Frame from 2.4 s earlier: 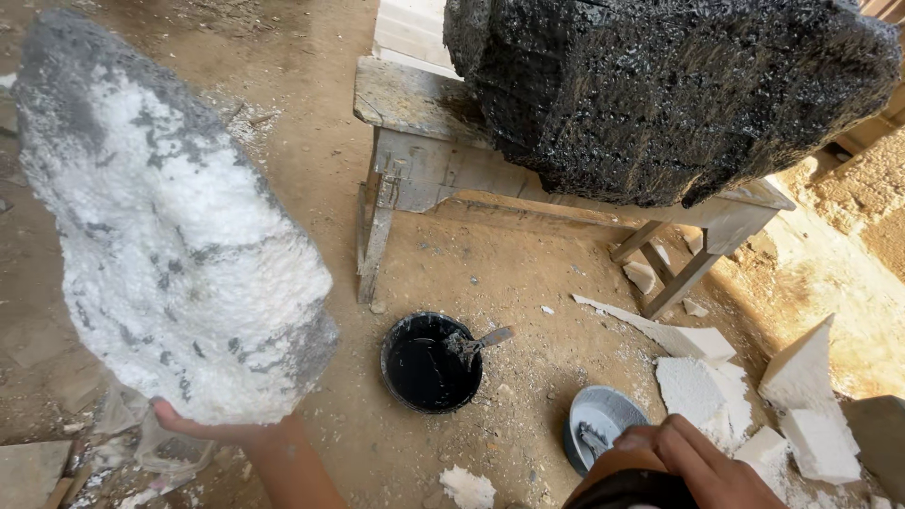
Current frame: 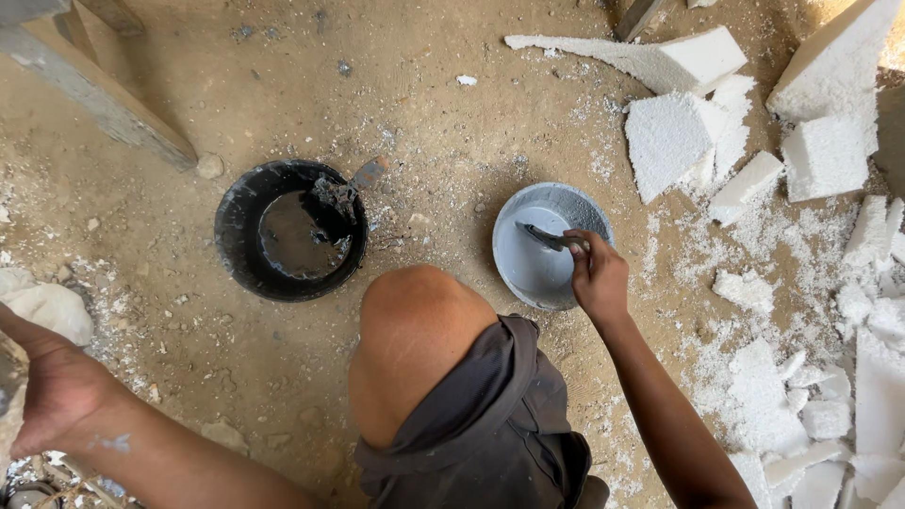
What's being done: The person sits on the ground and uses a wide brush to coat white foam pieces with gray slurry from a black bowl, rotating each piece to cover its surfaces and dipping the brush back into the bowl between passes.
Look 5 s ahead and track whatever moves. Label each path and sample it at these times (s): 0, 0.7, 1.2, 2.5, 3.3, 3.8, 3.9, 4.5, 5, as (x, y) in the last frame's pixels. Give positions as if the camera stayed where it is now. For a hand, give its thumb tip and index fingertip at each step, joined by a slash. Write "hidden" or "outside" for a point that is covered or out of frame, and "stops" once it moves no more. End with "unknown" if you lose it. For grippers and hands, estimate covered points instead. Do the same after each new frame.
white foam rock partly coated gray: hidden (38, 368) (98, 330) outside (82, 247) (115, 246) (107, 249) (97, 261) (109, 274)
wide gray paintbrush: (554, 239) (640, 257) (686, 231) outside outside outside outside outside outside
right hand: (570, 246)/(566, 235) (710, 246)/(702, 252) (778, 243)/(761, 238) unknown

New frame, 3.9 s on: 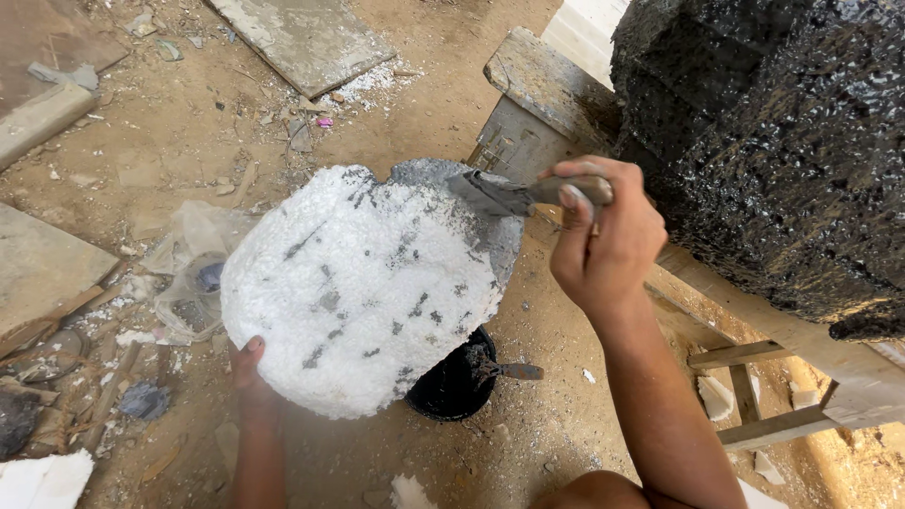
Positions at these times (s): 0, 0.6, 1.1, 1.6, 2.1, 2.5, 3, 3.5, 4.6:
white foam rock partly coated gray: (371, 286) (369, 287) (374, 299) (386, 308) (386, 293) (388, 286) (382, 282) (374, 273) (364, 252)
wide gray paintbrush: (526, 195) (552, 217) (580, 206) (579, 217) (561, 219) (590, 228) (578, 227) (562, 219) (526, 196)
left hand: (262, 346)/(249, 301) (255, 340)/(253, 289) (264, 345)/(244, 280) (270, 363)/(249, 282) (270, 351)/(247, 282) (277, 334)/(260, 278) (272, 335)/(261, 283) (274, 339)/(253, 295) (272, 336)/(284, 292)
right hand: (576, 180)/(577, 168) (614, 199)/(601, 188) (673, 181)/(653, 167) (668, 190)/(646, 181) (641, 206)/(621, 194) (675, 221)/(655, 195) (629, 209)/(636, 199) (628, 211)/(626, 188) (578, 173)/(575, 164)

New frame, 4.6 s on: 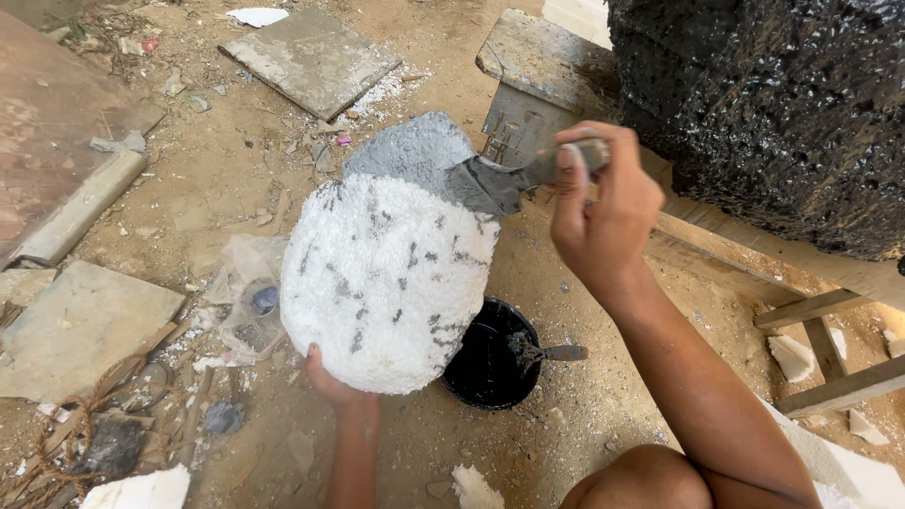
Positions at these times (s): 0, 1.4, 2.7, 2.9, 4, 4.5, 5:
white foam rock partly coated gray: (389, 257) (401, 266) (426, 278) (425, 279) (397, 243) stops
wide gray paintbrush: (523, 177) (545, 164) (573, 169) (571, 170) (555, 175) (528, 173) (521, 185)
left hand: (316, 347)/(324, 306) (326, 358)/(345, 310) (334, 354)/(339, 318) (332, 354)/(338, 317) (330, 344)/(349, 301) (336, 346)/(352, 306) (343, 346)/(356, 309)
right hand: (571, 143)/(568, 134) (594, 126)/(597, 119) (650, 136)/(639, 124) (635, 139)/(641, 125) (647, 140)/(637, 135) (588, 128)/(590, 126) (564, 156)/(575, 150)

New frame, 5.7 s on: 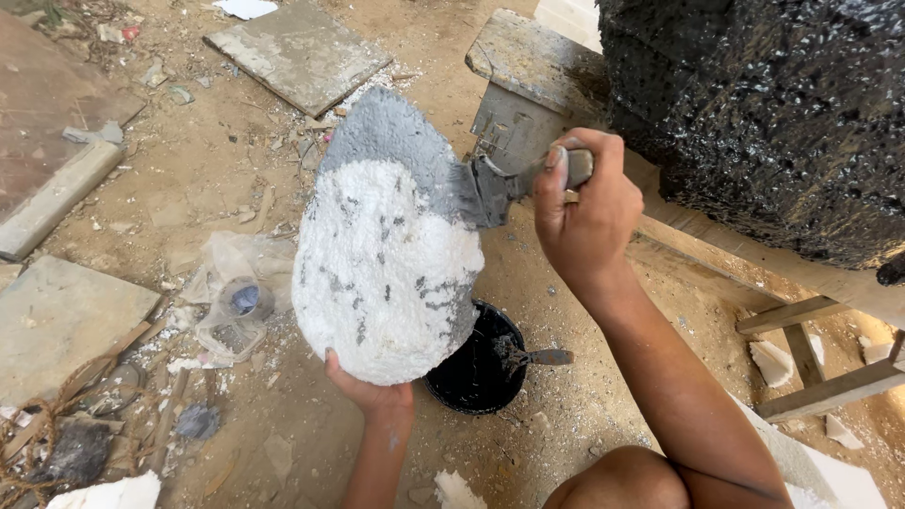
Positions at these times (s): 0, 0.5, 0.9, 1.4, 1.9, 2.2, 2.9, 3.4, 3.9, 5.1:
white foam rock partly coated gray: (387, 243) (398, 248) (397, 240) (392, 242) (401, 254) (400, 255) (404, 250) (399, 247) (385, 240) (357, 212)
wide gray paintbrush: (519, 184) (552, 183) (534, 195) (521, 199) (556, 170) (573, 191) (532, 197) (532, 193) (571, 198) outside
left hand: (330, 350)/(346, 311) (329, 351)/(347, 306) (338, 349)/(354, 308) (335, 349)/(353, 303) (335, 356)/(358, 308) (336, 353)/(357, 307) (355, 351)/(380, 308) (349, 349)/(374, 304) (330, 343)/(352, 299) (340, 287)/(381, 258)
right hand: (561, 149)/(571, 143) (615, 134)/(612, 132) (568, 170)/(581, 162) (563, 172)/(580, 158) (633, 130)/(628, 126) (661, 163)/(653, 150) (596, 179)/(597, 170) (594, 180)/(602, 168) (645, 210)/(667, 188) outside

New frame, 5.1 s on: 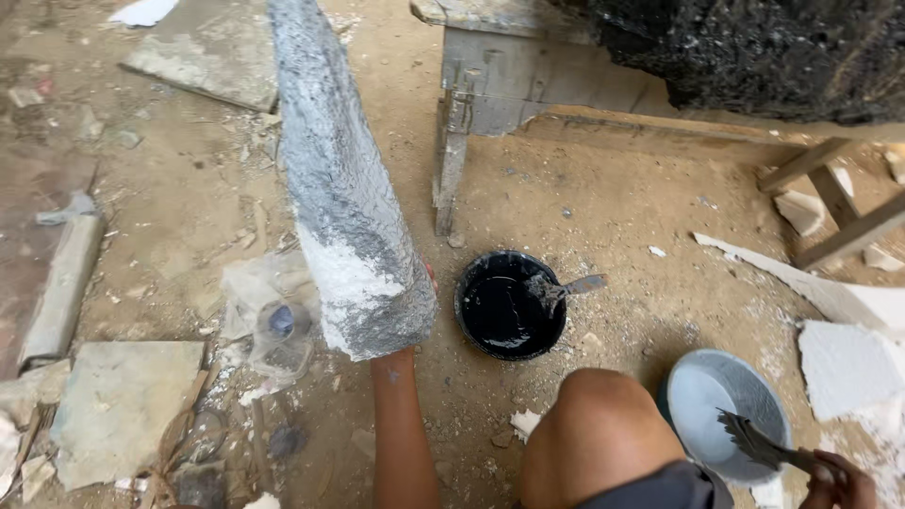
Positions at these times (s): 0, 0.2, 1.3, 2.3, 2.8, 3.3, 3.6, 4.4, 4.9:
white foam rock partly coated gray: (346, 205) (336, 218) (360, 302) (386, 313) (387, 304) (404, 189) (409, 175) (374, 174) (372, 177)
wide gray paintbrush: (781, 452) (763, 412) (714, 445) (770, 498) outside (835, 285) (630, 129) (469, 129) (473, 158)
left hand: (359, 285)/(387, 242) (357, 291)/(386, 245) (350, 301)/(391, 266) (374, 298)/(404, 265) (368, 298)/(408, 260) (367, 295)/(387, 248) (374, 298)/(390, 254) (359, 307)/(368, 264) (356, 304)/(366, 261)
right hand: (820, 446)/(822, 449) (806, 420)/(805, 420) (734, 467)/(731, 449) outside outside outside (817, 58)/(770, 62) (559, 57)/(559, 49) (569, 103)/(565, 92)

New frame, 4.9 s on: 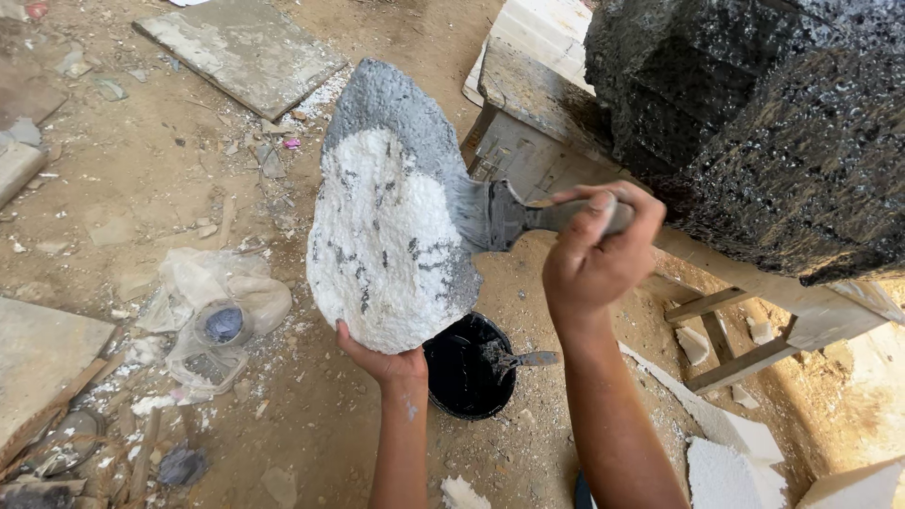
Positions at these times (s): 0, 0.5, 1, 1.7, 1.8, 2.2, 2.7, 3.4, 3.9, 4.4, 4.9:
white foam rock partly coated gray: (392, 212) (375, 209) (378, 215) (376, 208) (377, 204) (384, 203) (399, 228) (400, 225) (404, 234) (401, 227) (391, 220)
wide gray paintbrush: (537, 218) (549, 229) (558, 229) (546, 242) (552, 256) (577, 270) (574, 266) (564, 263) (574, 258) (562, 281) (534, 271)
left hand: (338, 324)/(354, 287) (323, 324)/(337, 283) (322, 322)/(338, 280) (313, 320)/(334, 278) (313, 321)/(333, 279) (317, 319)/(338, 274) (319, 325)/(336, 288) (320, 326)/(328, 293) (325, 329)/(326, 296) (324, 325)/(333, 292) (321, 328)/(334, 292)
right hand: (632, 199)/(622, 192) (625, 200)/(619, 197) (626, 200)/(616, 193) (631, 227)/(624, 219) (634, 230)/(624, 220) (675, 270)/(667, 256) (657, 263)/(651, 255) (643, 260)/(641, 251) (670, 265)/(664, 255) (638, 280)/(635, 275) (633, 273)/(629, 268)

